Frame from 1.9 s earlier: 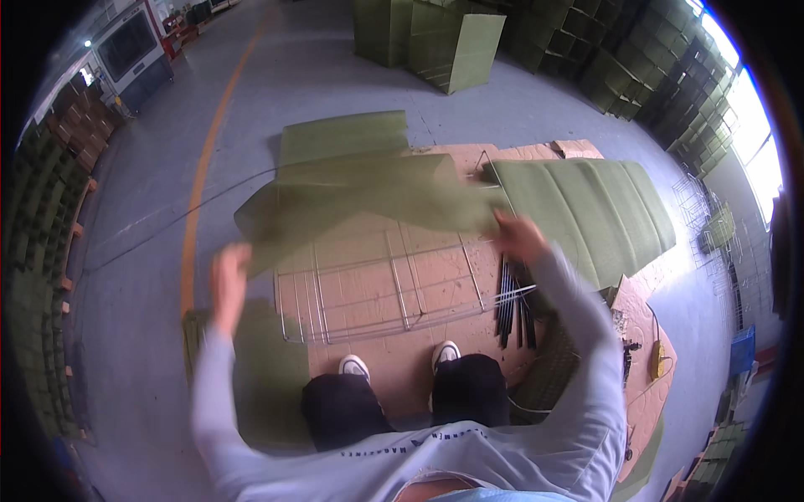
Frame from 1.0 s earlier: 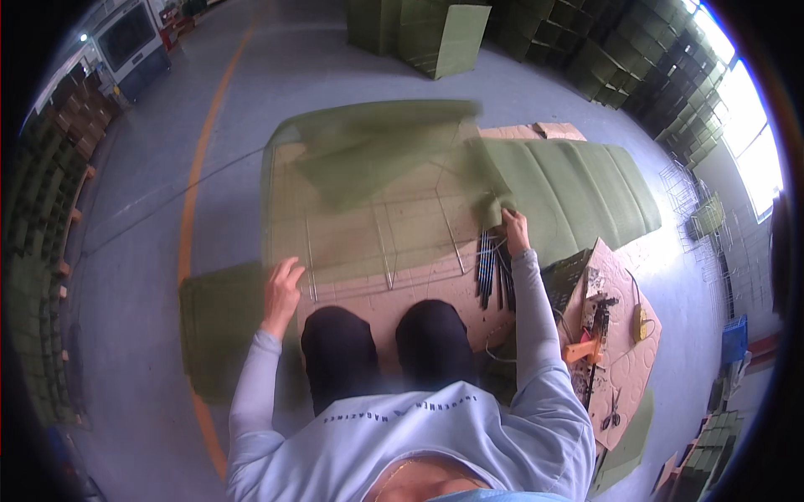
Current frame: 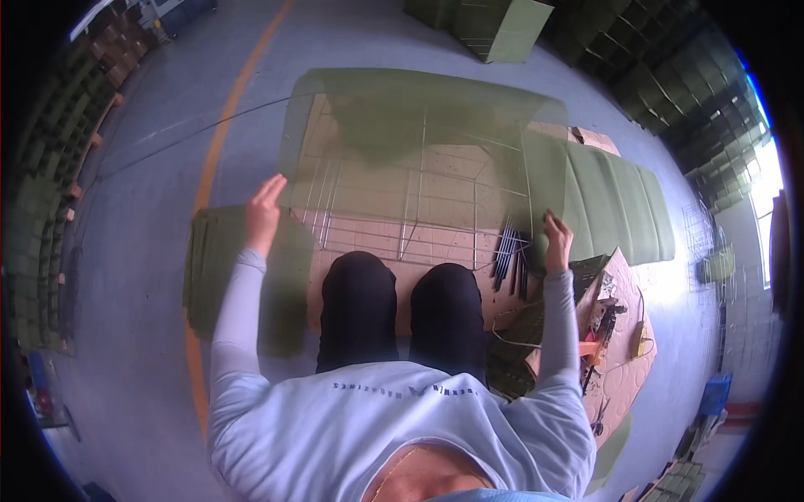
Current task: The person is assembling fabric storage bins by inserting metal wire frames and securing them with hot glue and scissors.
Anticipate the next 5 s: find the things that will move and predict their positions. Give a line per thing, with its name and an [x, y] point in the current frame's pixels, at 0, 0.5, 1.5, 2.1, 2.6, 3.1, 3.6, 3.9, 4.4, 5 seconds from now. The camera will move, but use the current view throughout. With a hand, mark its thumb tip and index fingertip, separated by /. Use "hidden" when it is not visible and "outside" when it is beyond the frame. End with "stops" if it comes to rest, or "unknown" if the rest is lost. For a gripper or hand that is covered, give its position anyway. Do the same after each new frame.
translucent green mesh sheet: [421, 141] [429, 141] [434, 169] [432, 115] [430, 162] [434, 165] [434, 162] [433, 168] [428, 160] [415, 159]
left hand: [272, 192]/[286, 172] [299, 193]/[314, 176] [286, 208]/[297, 192] [272, 115]/[282, 100] [292, 207]/[302, 191] [288, 215]/[293, 197] [295, 193]/[295, 193] [291, 200]/[288, 201] [288, 199]/[287, 196] [296, 200]/[293, 197]
right hand: [555, 219]/[551, 212] [548, 201]/[543, 200] [549, 247]/[548, 247] [584, 169]/[584, 168] [555, 240]/[554, 241] [541, 239]/[542, 243] [542, 235]/[541, 237] [544, 240]/[543, 240] stops

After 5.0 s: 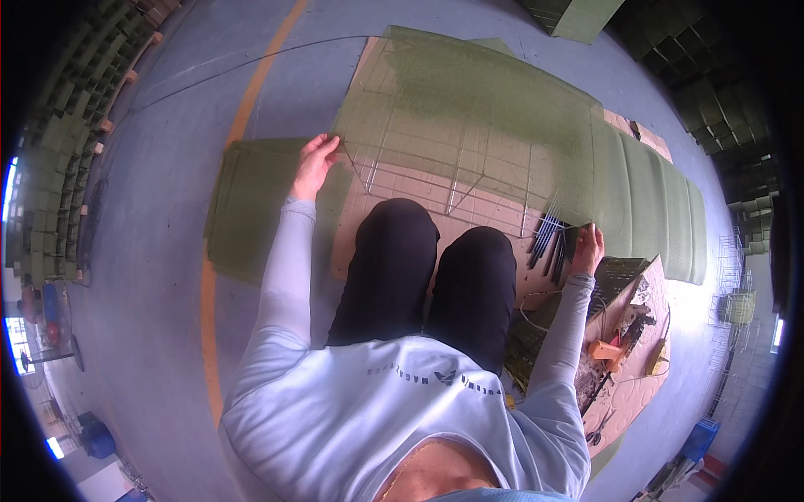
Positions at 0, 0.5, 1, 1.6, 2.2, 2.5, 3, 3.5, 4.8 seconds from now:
translucent green mesh sheet: [470, 113] [477, 118] [484, 121] [487, 123] [479, 117] [480, 115] [496, 123] [472, 110] [492, 118]
left hand: [335, 139]/[332, 136] [335, 140]/[329, 122] [334, 141]/[333, 135] [363, 133]/[356, 115] [432, 168]/[438, 131] [439, 170]/[445, 133] [440, 169]/[446, 131] [467, 179]/[477, 145] [450, 177]/[462, 148]
right hand: [592, 226]/[593, 226] [594, 225]/[607, 226] [581, 223]/[586, 214] [541, 208]/[549, 188] [540, 205]/[554, 186] [537, 202]/[550, 182] unknown

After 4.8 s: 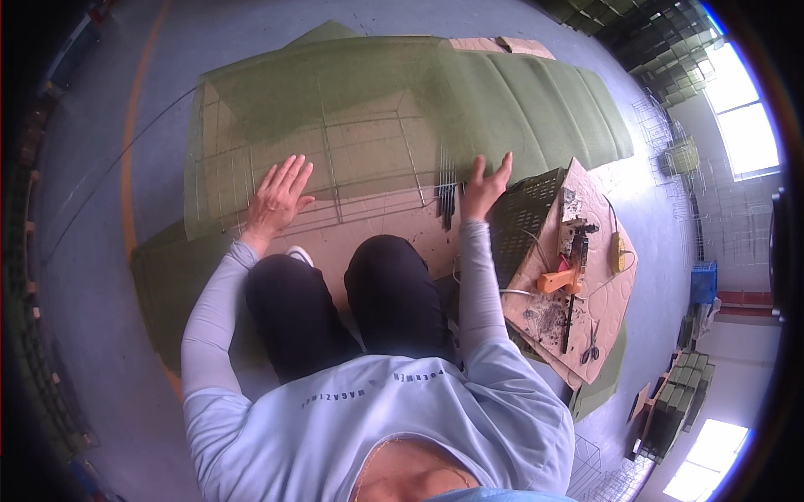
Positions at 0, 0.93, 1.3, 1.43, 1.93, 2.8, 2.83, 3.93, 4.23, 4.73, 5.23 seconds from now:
translucent green mesh sheet: [327, 118] [327, 120] [316, 116] [322, 120] [321, 118] [317, 129] [318, 129] [320, 128] [317, 129] [308, 131] [303, 139]
left hand: [313, 199]/[310, 164] [313, 199]/[308, 165] [291, 176]/[280, 144] [222, 132]/[202, 126] [209, 111]/[210, 118] [183, 136]/[184, 141] [181, 135]/[184, 141] [193, 90]/[191, 95] [213, 82]/[214, 83] [195, 104]/[199, 112] [194, 162]/[198, 164]
right hand: [475, 158]/[495, 151] [484, 160]/[480, 161] [486, 161]/[481, 158] [488, 162]/[484, 160] [491, 169]/[487, 167] [481, 166]/[475, 165] [481, 167]/[475, 167] [485, 176]/[480, 175] [498, 180]/[493, 179] [493, 174]/[489, 172] [489, 166]/[485, 164]

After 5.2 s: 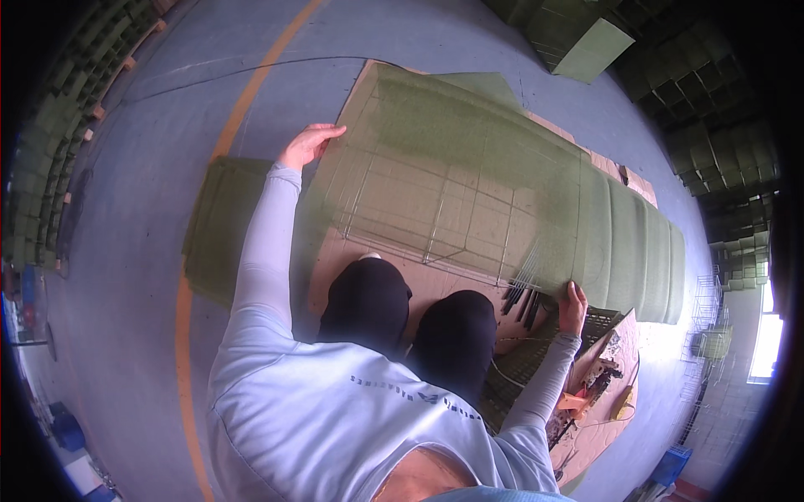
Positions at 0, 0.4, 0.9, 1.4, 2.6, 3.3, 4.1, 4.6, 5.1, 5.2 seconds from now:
translucent green mesh sheet: [450, 176] [457, 173] [477, 179] [465, 181] [474, 184] [470, 184] [470, 180] [457, 177] [477, 185] [466, 178]
left hand: [343, 128]/[344, 132] [321, 157]/[324, 153] [316, 174]/[315, 164] [306, 183]/[311, 187] [306, 192]/[306, 190] [414, 244]/[426, 201] [415, 231]/[426, 196] [417, 232]/[425, 196] [412, 216]/[414, 174] [400, 205]/[395, 165]
right hand: [572, 284]/[569, 280] [567, 276]/[562, 272] [572, 280]/[567, 277] [574, 281]/[570, 278] [520, 267]/[548, 247] [507, 257]/[531, 238] [507, 257]/[535, 240] [468, 251]/[476, 226] unknown

